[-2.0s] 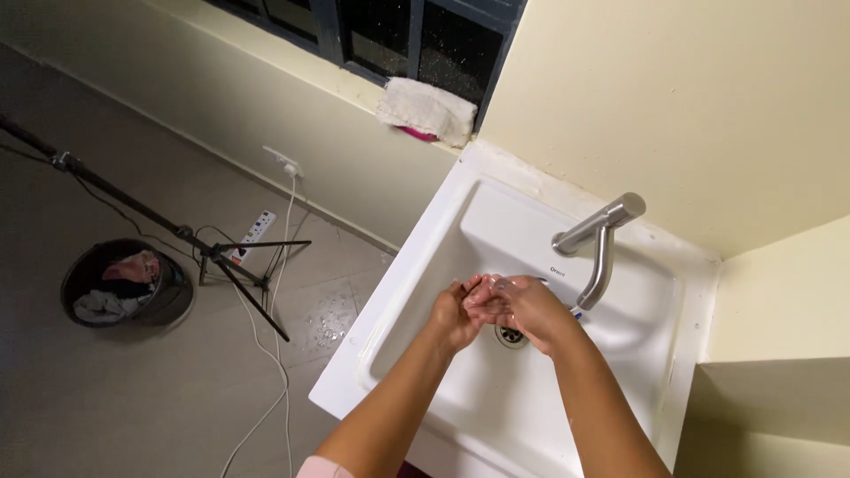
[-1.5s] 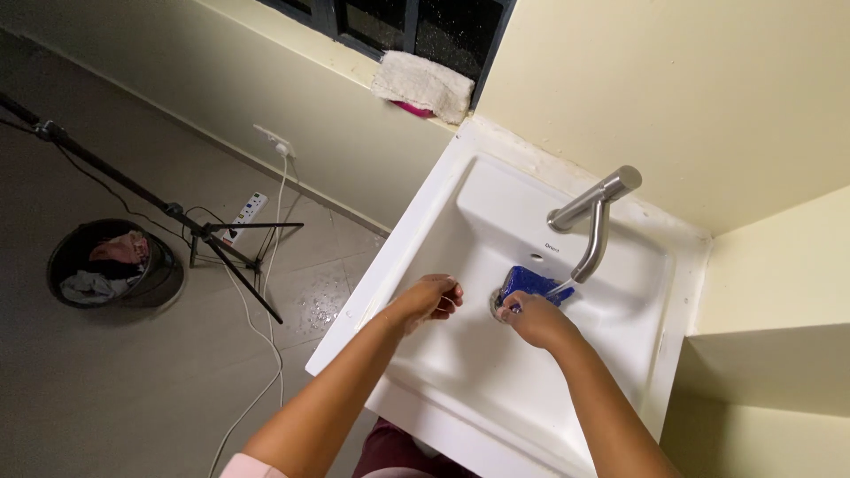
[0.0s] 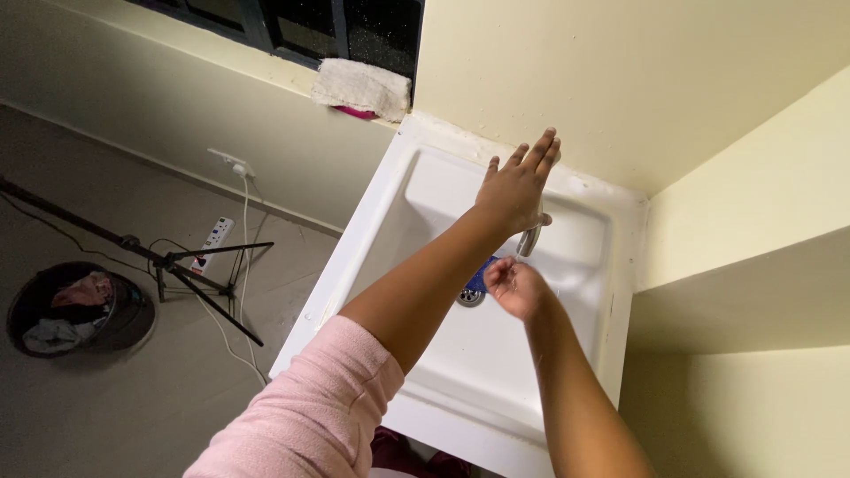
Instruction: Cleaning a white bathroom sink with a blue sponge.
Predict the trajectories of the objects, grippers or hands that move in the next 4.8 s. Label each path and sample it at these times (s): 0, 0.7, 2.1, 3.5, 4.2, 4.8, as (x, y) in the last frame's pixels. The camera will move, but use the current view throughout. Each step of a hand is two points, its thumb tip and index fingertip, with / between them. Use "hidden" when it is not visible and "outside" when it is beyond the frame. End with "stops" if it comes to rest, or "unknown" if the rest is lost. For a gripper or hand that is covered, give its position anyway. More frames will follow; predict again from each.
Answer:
blue sponge: (481, 276) (496, 283) (462, 299) (435, 300) (409, 130) (366, 210)
left hand: (548, 229)/(557, 141) (540, 246)/(553, 143) (373, 277)/(361, 245) (364, 281)/(330, 254) (368, 280)/(341, 249) (369, 279)/(334, 233)
right hand: (504, 262)/(506, 265) (523, 260)/(495, 261) (450, 331)/(468, 283) (433, 278)/(448, 268) (410, 137)/(406, 131) (393, 220)/(376, 206)

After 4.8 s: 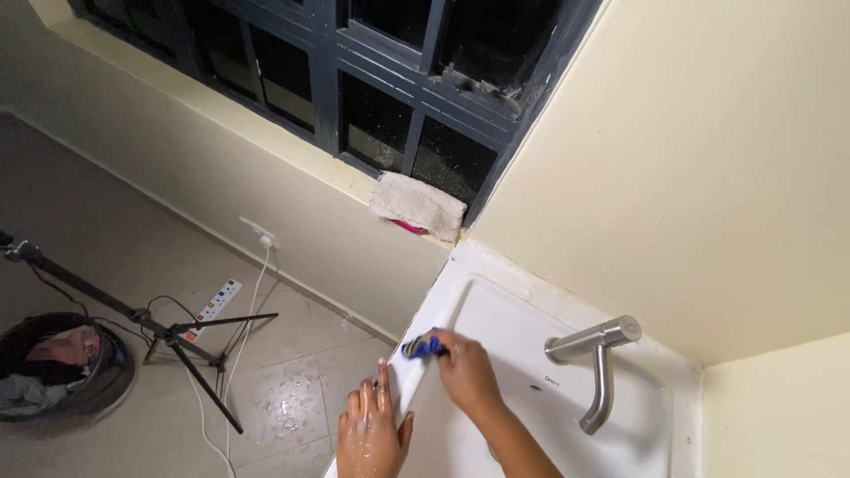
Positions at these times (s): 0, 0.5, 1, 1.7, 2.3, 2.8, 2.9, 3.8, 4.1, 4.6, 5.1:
blue sponge: (424, 347) (512, 310) (618, 384) (576, 318) (621, 356) (636, 444) (653, 412) outside outside outside (309, 468)
left hand: (410, 418)/(378, 359) (403, 417)/(379, 363) (403, 411)/(381, 356) (414, 376)/(409, 332) (406, 376)/(399, 331) (404, 372)/(399, 329) (402, 372)/(398, 329) (399, 418)/(394, 354) outside outside/(363, 470) outside/(298, 454)
right hand: (446, 355)/(429, 336) (513, 342)/(503, 312) (622, 400)/(629, 375) (594, 342)/(570, 322) (639, 363)/(627, 349) (657, 445)/(659, 432) (667, 412)/(662, 401) outside outside outside (309, 474)/(322, 466)

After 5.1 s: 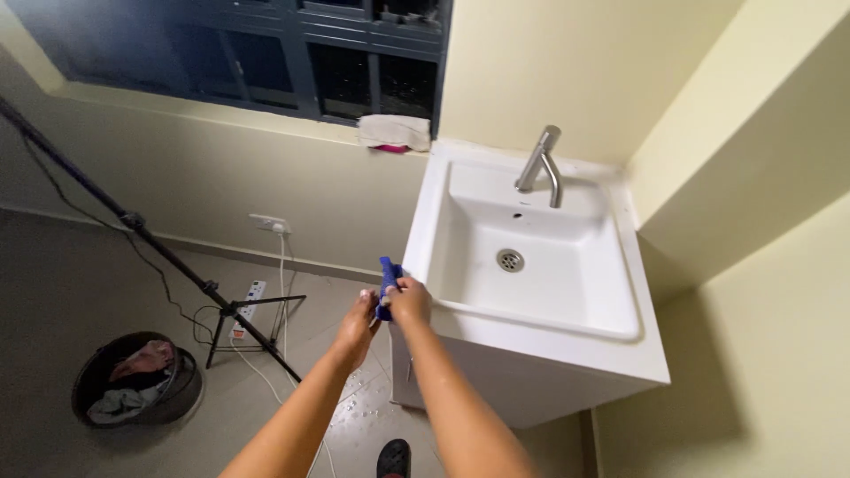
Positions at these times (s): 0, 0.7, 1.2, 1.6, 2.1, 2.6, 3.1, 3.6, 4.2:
blue sponge: (388, 285) (436, 252) (447, 175) (478, 158) (462, 195) (573, 170) (535, 207) (532, 207) (482, 168)
left hand: (363, 294)/(376, 289) (393, 290)/(405, 293) (437, 250)/(431, 208) (432, 232)/(432, 197) (439, 228)/(433, 195) (445, 222)/(425, 190) (446, 219)/(428, 186) stops
right hand: (389, 287)/(396, 284) (417, 277)/(427, 253) (432, 193)/(440, 174) (464, 170)/(470, 156) (462, 217)/(458, 199) (576, 170)/(576, 169) (540, 210)/(535, 194) (521, 208)/(542, 197) (471, 186)/(478, 170)

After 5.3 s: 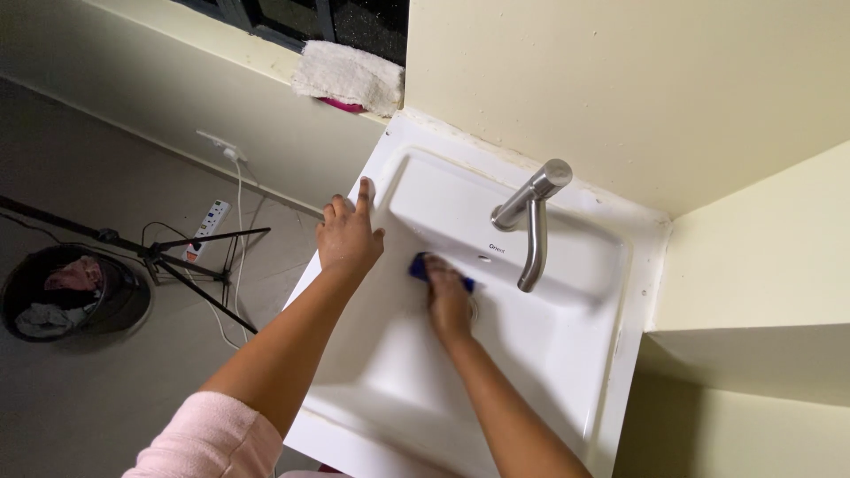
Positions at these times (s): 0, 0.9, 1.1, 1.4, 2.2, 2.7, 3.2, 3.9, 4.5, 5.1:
blue sponge: (438, 272) (435, 369) (525, 344) (511, 308) (477, 303) (477, 307) (472, 300) (473, 313) (469, 290) (466, 308)
left hand: (381, 235)/(363, 181) (384, 226)/(364, 172) (386, 228)/(365, 174) (528, 166)/(502, 110) (573, 169)/(563, 180) (576, 166)/(555, 183) stops
right hand: (441, 278)/(440, 257) (446, 380)/(430, 373) (537, 338)/(526, 331) (540, 295)/(519, 279) (515, 290)/(475, 283) (478, 283)/(475, 271) (496, 280)/(480, 283) (484, 285)/(463, 281) (519, 273)/(462, 265) (485, 281)/(463, 286)

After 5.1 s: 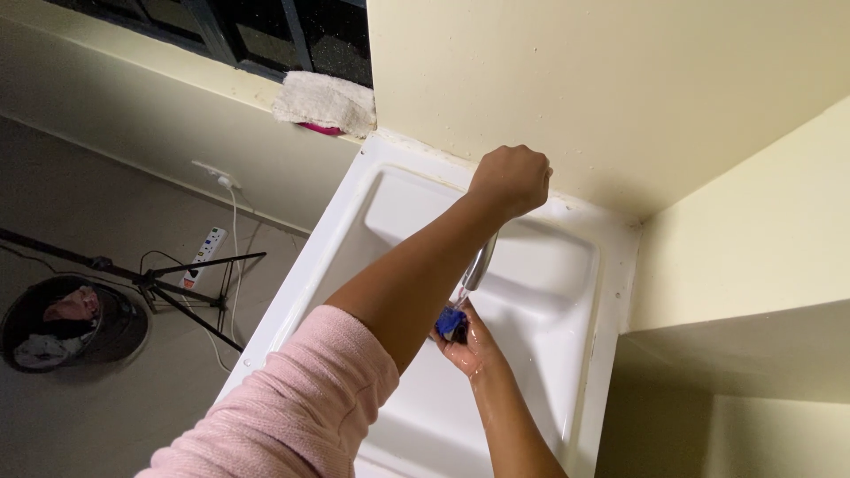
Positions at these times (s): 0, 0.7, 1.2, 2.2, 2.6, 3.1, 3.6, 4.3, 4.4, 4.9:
blue sponge: (452, 323) (459, 324) (456, 331) (427, 330) stops
right hand: (469, 294)/(449, 301) (458, 295)/(449, 285) (461, 296)/(461, 309) (478, 258)/(460, 271) (470, 288)/(457, 295) (462, 299)/(446, 293) (477, 309)/(457, 303) (465, 298)/(447, 294) (470, 294)/(460, 295) (470, 294)/(455, 290)

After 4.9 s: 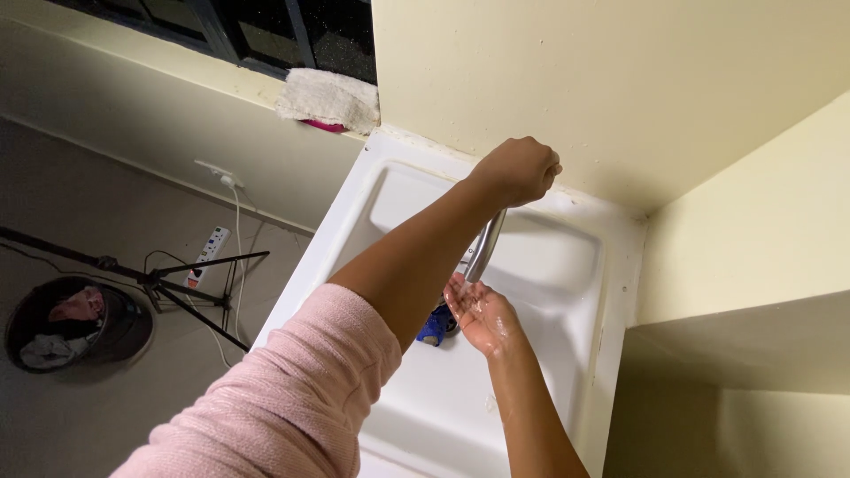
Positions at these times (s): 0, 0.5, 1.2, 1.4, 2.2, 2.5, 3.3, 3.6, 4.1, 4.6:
blue sponge: (436, 325) (436, 325) (431, 312) (402, 361) (446, 292) (441, 297) (451, 295) (450, 293) (474, 345) (474, 345)
right hand: (477, 288)/(462, 284) (479, 282)/(463, 276) (418, 301)/(440, 281) (384, 366)/(393, 330) (421, 303)/(444, 275) (414, 317)/(422, 288) (487, 270)/(432, 267) (434, 290)/(436, 297) (461, 270)/(449, 282) (466, 256)/(463, 262)

